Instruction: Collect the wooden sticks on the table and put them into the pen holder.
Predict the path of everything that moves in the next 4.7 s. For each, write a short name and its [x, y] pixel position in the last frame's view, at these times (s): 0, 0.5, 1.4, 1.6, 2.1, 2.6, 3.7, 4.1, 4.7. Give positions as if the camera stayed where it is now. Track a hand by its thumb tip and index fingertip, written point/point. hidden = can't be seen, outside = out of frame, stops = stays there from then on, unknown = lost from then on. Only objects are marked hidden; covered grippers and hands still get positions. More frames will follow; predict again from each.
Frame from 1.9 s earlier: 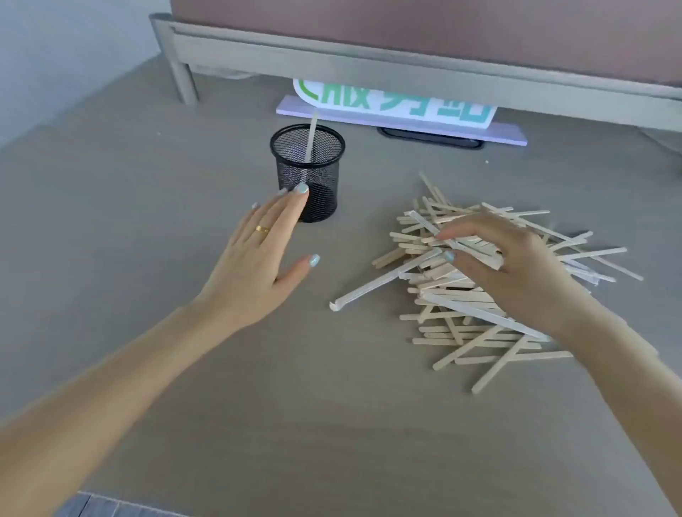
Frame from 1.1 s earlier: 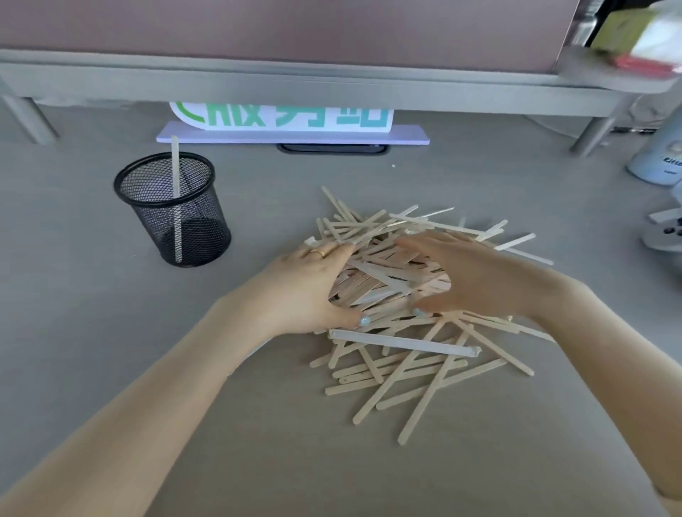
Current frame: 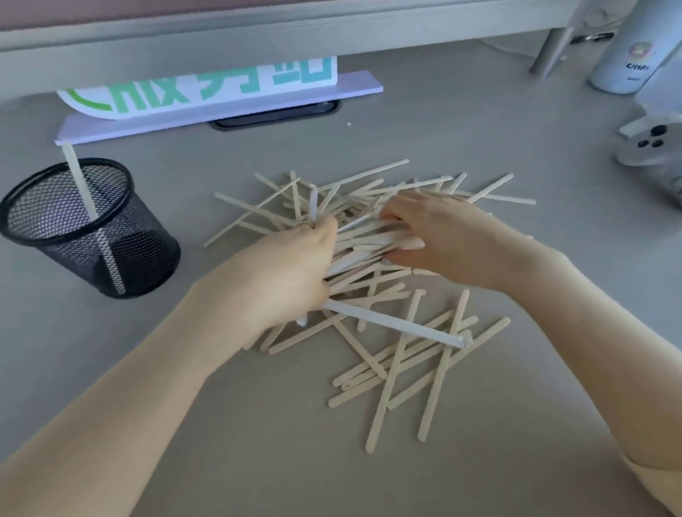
bunch of wooden sticks: [337, 262] [303, 260] [245, 194] [228, 144] [144, 153] [138, 170] [171, 212] [119, 217] [49, 225]
bunch of wooden sticks: [382, 235] [387, 226] [405, 130] [377, 35] [381, 114] [382, 96] [370, 126] [280, 102] [58, 71]
left hand: [317, 271]/[324, 252] [312, 268]/[299, 236] [270, 210]/[247, 241] [258, 153]/[237, 199] [202, 153]/[221, 205] [187, 163]/[191, 222] [201, 177]/[184, 237] unknown
right hand: [380, 252]/[383, 222] [399, 234]/[388, 221] [387, 159]/[422, 154] [328, 71]/[363, 74] [327, 115]/[361, 143] [323, 103]/[359, 129] [326, 134]/[362, 164] outside outside

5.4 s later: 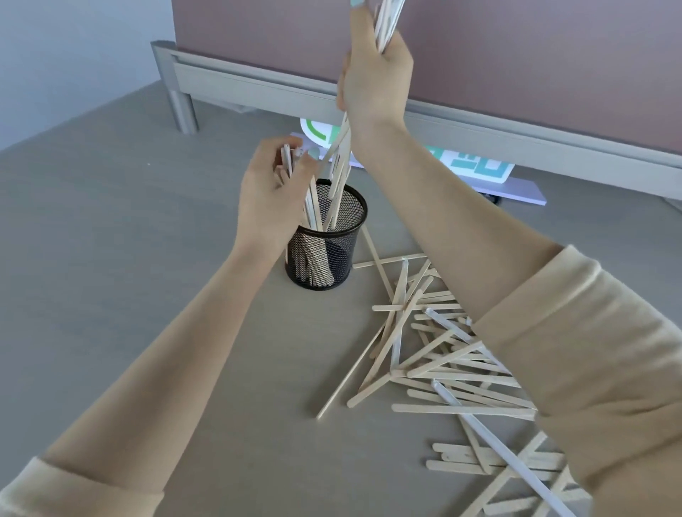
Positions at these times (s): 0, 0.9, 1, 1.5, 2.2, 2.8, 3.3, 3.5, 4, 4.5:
bunch of wooden sticks: [308, 219] [347, 229] stops
bunch of wooden sticks: [343, 149] [350, 210] [350, 213] [355, 218] [361, 219] [367, 219] stops
bunch of wooden sticks: hidden hidden hidden hidden hidden hidden hidden [433, 312] [433, 321] [434, 291]
bunch of wooden sticks: hidden hidden hidden hidden hidden hidden hidden [517, 336] [508, 345] [531, 326]
left hand: [309, 150]/[306, 146] [338, 110]/[330, 72] [326, 93]/[325, 54] [305, 117]/[262, 49] [449, 217]/[449, 153] [436, 279]/[444, 246] [446, 377]/[442, 267] [430, 340]/[429, 274] [423, 334]/[418, 320] [424, 300]/[417, 300]
right hand: [351, 19]/[380, 58] [328, 175]/[332, 195] [323, 178]/[335, 197] [350, 198]/[354, 178] [539, 348]/[538, 333] [512, 399]/[525, 317] [516, 373]/[510, 292] [527, 357]/[516, 311] [509, 352]/[522, 342] [521, 341]/[541, 335]

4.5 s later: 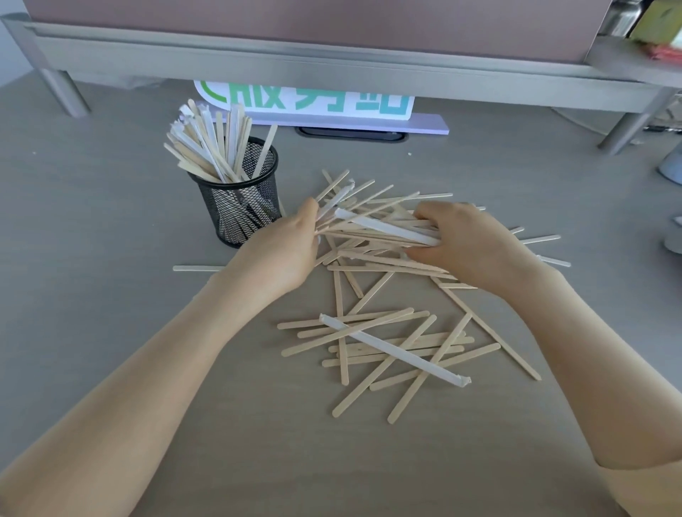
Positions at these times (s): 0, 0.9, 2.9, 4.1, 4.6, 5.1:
bunch of wooden sticks: [323, 219] [267, 145] [133, 107] [219, 169] [228, 177] [228, 177]
bunch of wooden sticks: [410, 232] [471, 151] [353, 92] [266, 161] [262, 166] [262, 166]
left hand: [316, 228]/[308, 229] [307, 135]/[290, 191] [71, 4]/[118, 79] [185, 108]/[207, 132] [213, 70]/[210, 57] [347, 241]/[339, 225]
right hand: [404, 247]/[419, 238] [419, 154]/[437, 191] outside/[389, 26] [260, 114]/[261, 118] [319, 137]/[316, 136] [321, 199]/[310, 193]

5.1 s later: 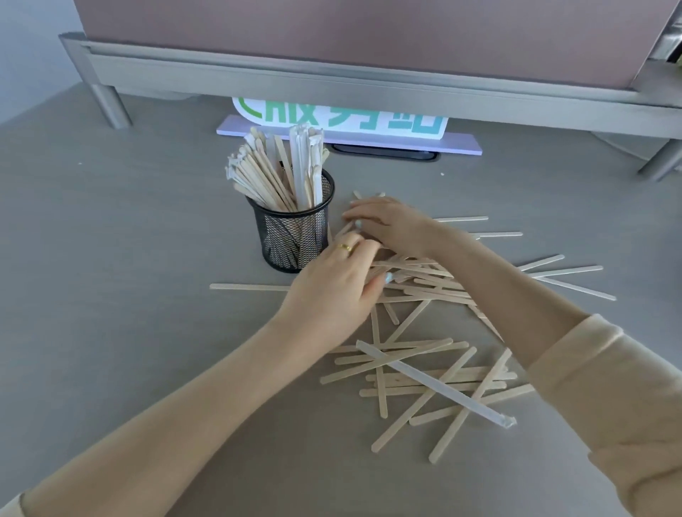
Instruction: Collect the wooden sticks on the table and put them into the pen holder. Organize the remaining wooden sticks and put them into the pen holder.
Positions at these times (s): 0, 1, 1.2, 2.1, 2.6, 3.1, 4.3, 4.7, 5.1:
bunch of wooden sticks: hidden hidden hidden hidden [347, 322] [346, 301] [363, 298] [367, 299] [361, 296]
bunch of wooden sticks: hidden hidden hidden hidden [436, 308] [409, 296] [415, 286] [424, 302] [422, 292]
left hand: [386, 266]/[376, 248] [355, 288]/[370, 251] [332, 308]/[324, 267] [420, 463]/[396, 304] [390, 361]/[351, 261] [361, 312]/[334, 306] [352, 310]/[343, 277] [352, 307]/[348, 274] [332, 300]/[346, 270]
right hand: [355, 218]/[343, 211] [487, 282]/[499, 259] [483, 280]/[480, 260] [464, 423]/[444, 289] [423, 355]/[418, 260] [399, 317]/[397, 279] [413, 291]/[405, 273] [424, 326]/[407, 278] [421, 304]/[427, 294]

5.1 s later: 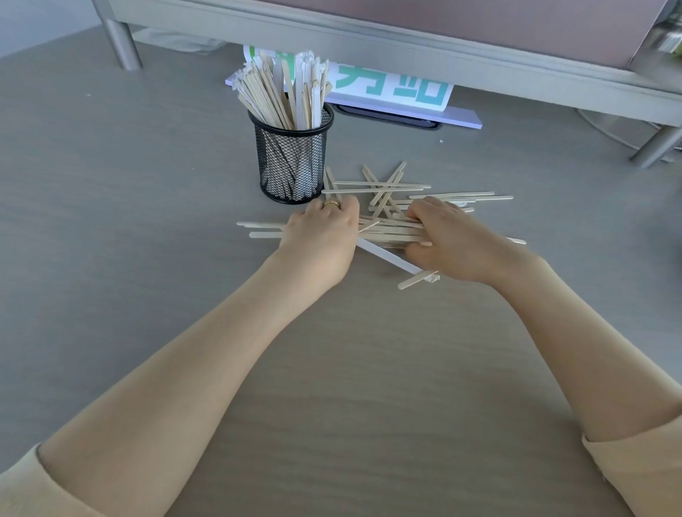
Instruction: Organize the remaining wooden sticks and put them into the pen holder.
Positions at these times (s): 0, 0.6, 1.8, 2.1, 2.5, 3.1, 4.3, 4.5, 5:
bunch of wooden sticks: [352, 229] [336, 215] [333, 156] [332, 167] [318, 159] [295, 135] [276, 113] [275, 123] [275, 123]
bunch of wooden sticks: [410, 231] [415, 220] [435, 168] [432, 178] [444, 191] [447, 176] [316, 105] [310, 114] [310, 114]
left hand: [324, 229]/[340, 204] [322, 215]/[329, 209] [355, 156]/[345, 193] [359, 149]/[343, 169] [350, 131]/[330, 156] outside/[270, 67] [269, 50]/[256, 64] [255, 52]/[228, 42] [377, 240]/[366, 178]
right hand: [408, 243]/[415, 234] [409, 231]/[420, 224] [406, 144]/[415, 164] [401, 150]/[416, 175] [420, 143]/[432, 168] [476, 113]/[469, 148] [298, 96]/[318, 120] [329, 119]/[336, 97] [399, 184]/[389, 162]

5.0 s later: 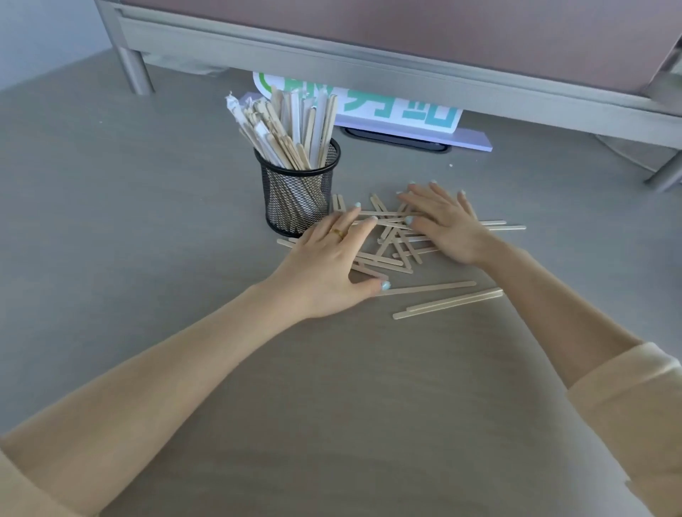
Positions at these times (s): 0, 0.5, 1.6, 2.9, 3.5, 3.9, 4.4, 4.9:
bundle of bare wooden sticks: [392, 245] [388, 268] [398, 314] [411, 311] [374, 304] [365, 303] [361, 306] [355, 308]
left hand: [385, 277]/[374, 212] [372, 254]/[352, 216] [397, 263]/[404, 241] [447, 385]/[419, 253] [360, 350]/[354, 248] [361, 334]/[363, 258] [358, 354]/[354, 252] [348, 345]/[344, 259]
right hand: [408, 214]/[397, 191] [395, 252]/[386, 225] [430, 292]/[434, 256] [425, 250]/[426, 232] [418, 264]/[407, 243] [379, 300]/[386, 259] [363, 319]/[373, 254] [367, 328]/[365, 276]

